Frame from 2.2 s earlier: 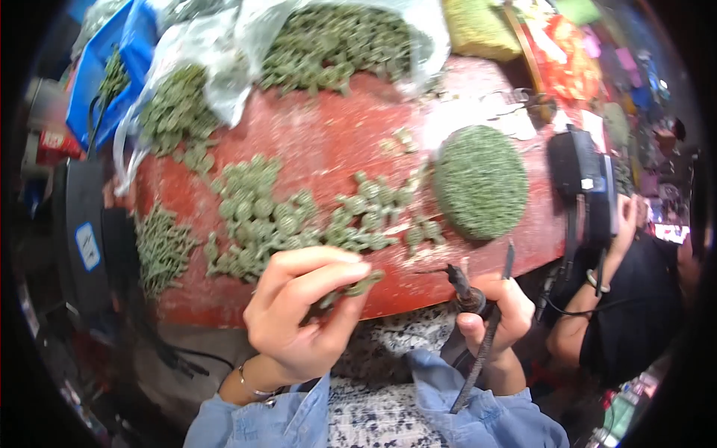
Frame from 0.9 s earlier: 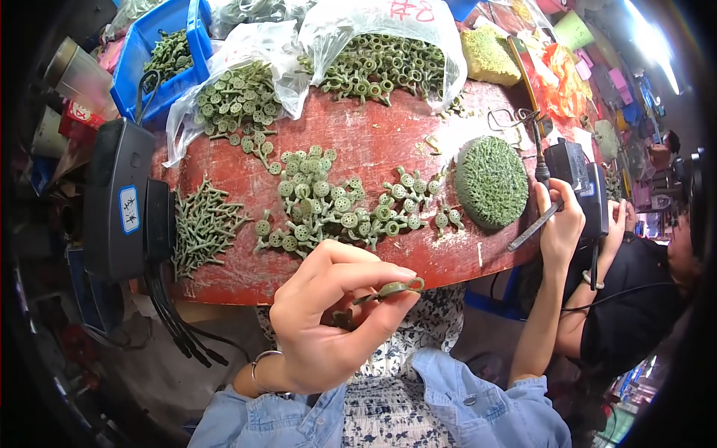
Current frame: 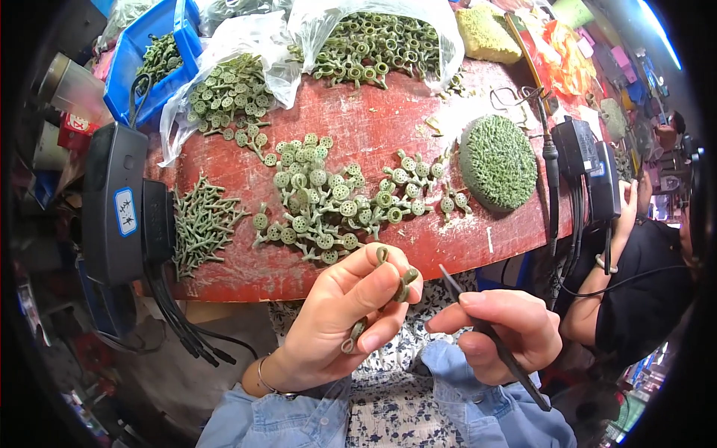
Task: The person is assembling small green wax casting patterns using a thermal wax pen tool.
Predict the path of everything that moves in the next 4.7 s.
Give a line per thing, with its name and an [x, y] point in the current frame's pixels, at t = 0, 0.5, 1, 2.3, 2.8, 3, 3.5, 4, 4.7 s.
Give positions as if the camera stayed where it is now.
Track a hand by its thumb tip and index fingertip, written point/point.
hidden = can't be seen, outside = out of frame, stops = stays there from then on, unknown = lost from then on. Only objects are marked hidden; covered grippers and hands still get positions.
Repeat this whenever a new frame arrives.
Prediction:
flat dark scraping knife: [493, 336] [490, 313] [505, 325] [512, 314] [467, 260] [438, 249] [471, 288] [540, 330] [544, 286]
bunch of green wax patterns: [379, 302] [353, 299] [370, 288] [397, 291] [359, 261] [354, 273] [382, 295] [384, 301] [385, 302]
green wax pattern piece: [407, 209] [407, 209] [407, 209] [407, 209] [407, 209] [413, 205] [430, 247] [425, 259] [431, 276]
left hand: [382, 258]/[403, 269] [403, 293]/[381, 268] [399, 272]/[387, 256] [408, 287]/[411, 258] [364, 248]/[372, 229] [340, 240]/[374, 228] [392, 237]/[414, 229] [414, 278]/[423, 246] [410, 288]/[434, 259]
right hand: [452, 340]/[468, 289] [443, 298]/[449, 270] [438, 320]/[451, 285] [442, 301]/[452, 273] [434, 228]/[441, 204] [418, 225]/[431, 197] [442, 263]/[450, 247] [475, 317]/[483, 278] [491, 288]/[477, 267]

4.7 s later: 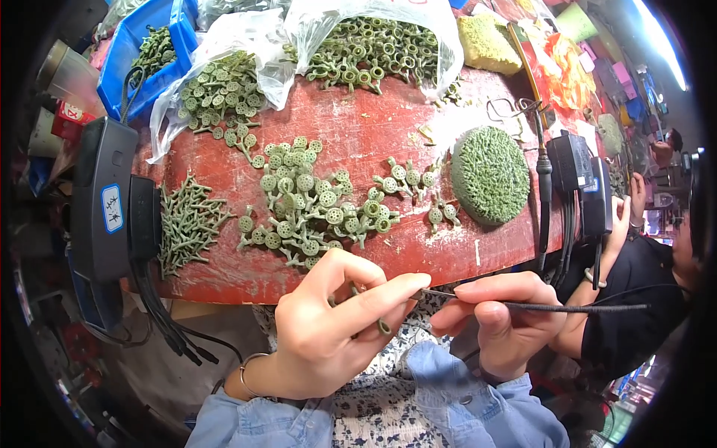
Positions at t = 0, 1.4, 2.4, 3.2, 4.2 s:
flat dark scraping knife: [531, 307] [511, 362] [523, 339] [522, 334] [517, 359]
bunch of green wax patterns: [367, 314] [373, 323] [369, 332] [365, 331] [356, 324]
green wax pattern piece: [414, 293] [408, 304] [409, 318] [405, 318] [401, 307]
left hand: [394, 300]/[419, 274] [399, 314]/[420, 286] [405, 328]/[422, 298] [411, 334]/[423, 305] [389, 326]/[416, 302]
right hand: [476, 306]/[462, 284] [432, 354]/[454, 323] [489, 353]/[475, 315] [495, 353]/[474, 317] [445, 375]/[461, 330]

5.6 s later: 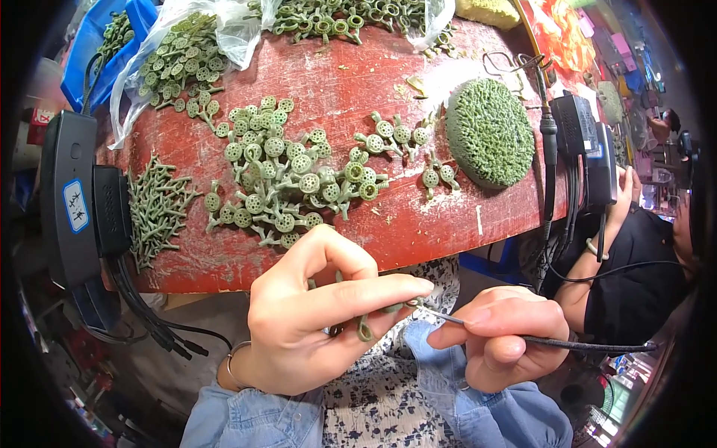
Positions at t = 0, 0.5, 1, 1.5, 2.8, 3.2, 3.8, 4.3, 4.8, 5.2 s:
flat dark scraping knife: [536, 340] [532, 335] [490, 358] [484, 383] [511, 370] [506, 377] [515, 326] [476, 312] [498, 312] [484, 258]
bunch of green wax patterns: [354, 321] [355, 313] [344, 303] [348, 310] [322, 322] [326, 311] [316, 317] [325, 329] [316, 298] [316, 285]
green wax pattern piece: [401, 305] [400, 298] [383, 273] [385, 277] [384, 323] [388, 313] [390, 311] [386, 302] [368, 275] hidden
left hand: [395, 313]/[416, 280] [402, 315]/[418, 283] [369, 294]/[396, 261] [369, 288]/[395, 260] [381, 302]/[400, 289] [384, 289]/[406, 282] [401, 326]/[392, 296] [391, 307]/[392, 269] [351, 252]/[365, 245] [317, 240]/[351, 224]
right hand: [464, 361]/[476, 311] [455, 366]/[473, 311] [424, 336]/[440, 302] [427, 372]/[447, 328] [411, 350]/[435, 331] [420, 356]/[425, 330] [446, 328]/[458, 293] [415, 307]/[428, 275] [449, 300]/[446, 260] [442, 207]/[449, 182]

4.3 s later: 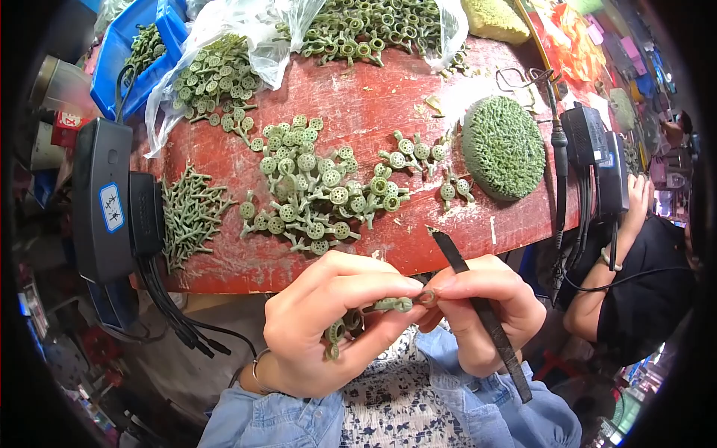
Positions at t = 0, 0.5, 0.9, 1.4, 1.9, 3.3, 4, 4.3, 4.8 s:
flat dark scraping knife: [484, 311] [503, 311] [493, 264] [418, 242] [432, 252] [535, 304] [534, 309] [535, 318] [524, 329]
bunch of green wax patterns: [347, 326] [341, 298] [341, 286] [310, 263] [331, 272] [335, 308] [342, 317] [351, 317] [351, 308]
green wax pattern piece: [403, 302] [388, 278] hidden hidden hidden hidden hidden hidden hidden
green wax pattern piece: [387, 196] [387, 196] [387, 196] [386, 196] [389, 206] [391, 273] [393, 269] [403, 268] [399, 262]
left hand: [407, 307]/[409, 272] [372, 257]/[385, 251] [343, 247]/[372, 233] [360, 255]/[359, 233] [392, 252]/[392, 230] [396, 281]/[402, 255] [397, 274]/[403, 253] [402, 268]/[405, 249] [401, 268]/[407, 247]
right hand: [429, 307]/[441, 277] [459, 300]/[456, 264] [455, 217]/[460, 194] [404, 216]/[410, 194] [411, 221]/[418, 204] [467, 303]/[458, 269] [494, 313]/[470, 266] [466, 312]/[474, 270] [446, 312]/[462, 280]

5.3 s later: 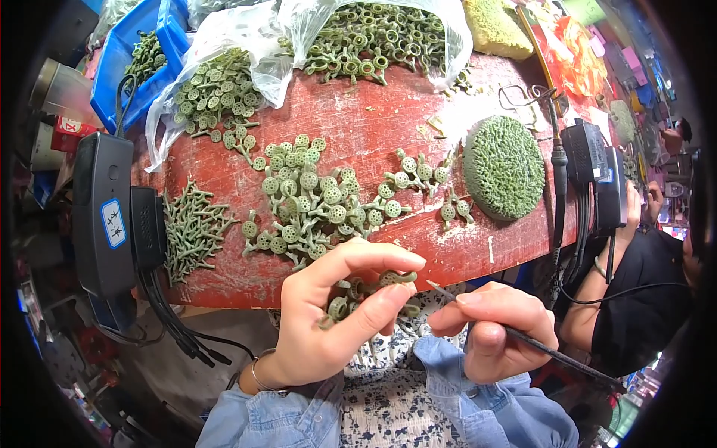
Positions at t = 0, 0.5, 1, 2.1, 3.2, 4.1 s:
flat dark scraping knife: [523, 338] [492, 353] [493, 363] [517, 342] [507, 353] [478, 334]
bunch of green wax patterns: [347, 300] [345, 299] [349, 301] [352, 299] [368, 341] [345, 323]
green wax pattern piece: [398, 279] [401, 300] [405, 305] [405, 303] [410, 308] [404, 306]
left hand: [400, 289]/[401, 264] [391, 282]/[400, 275] [399, 283]/[405, 279] [398, 271]/[418, 271] [396, 311]/[406, 286] [406, 308]/[402, 286]
right hand: [454, 327]/[462, 295] [416, 341]/[439, 308] [423, 338]/[431, 312] [444, 344]/[465, 308] [432, 345]/[452, 307] [424, 310]/[445, 283]

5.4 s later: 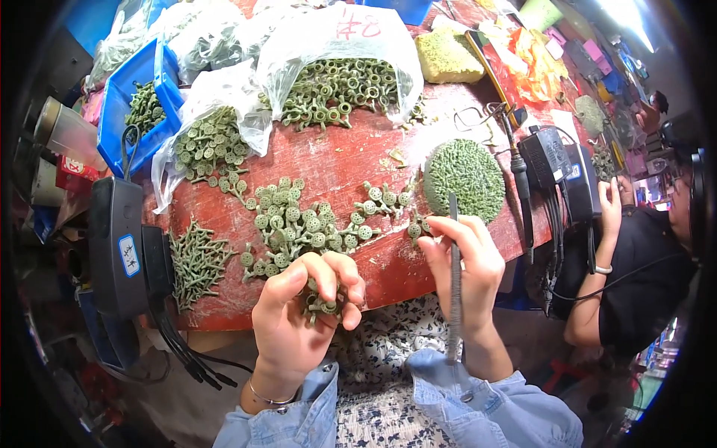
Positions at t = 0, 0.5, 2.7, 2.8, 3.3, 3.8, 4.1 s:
flat dark scraping knife: [455, 280] [425, 280] [475, 350] [474, 350] [474, 351] [468, 364] [502, 324]
bunch of green wax patterns: [325, 300] [314, 290] [336, 304] [337, 303] [342, 299] stops
green wax pattern piece: [419, 228] [411, 236] [388, 306] [387, 308] [388, 306] [386, 303] [392, 297]
left hand: [294, 271]/[331, 278] [352, 286]/[355, 269] [371, 298]/[387, 280] [374, 295]/[390, 282] [380, 289]/[388, 295] [376, 282]/[395, 278] [378, 285]/[394, 279]
right hand: [424, 243]/[437, 224] [415, 249]/[426, 240] [405, 350]/[412, 314] [405, 346]/[415, 312] [407, 334]/[416, 310] [418, 343]/[408, 316] [444, 334]/[445, 299]

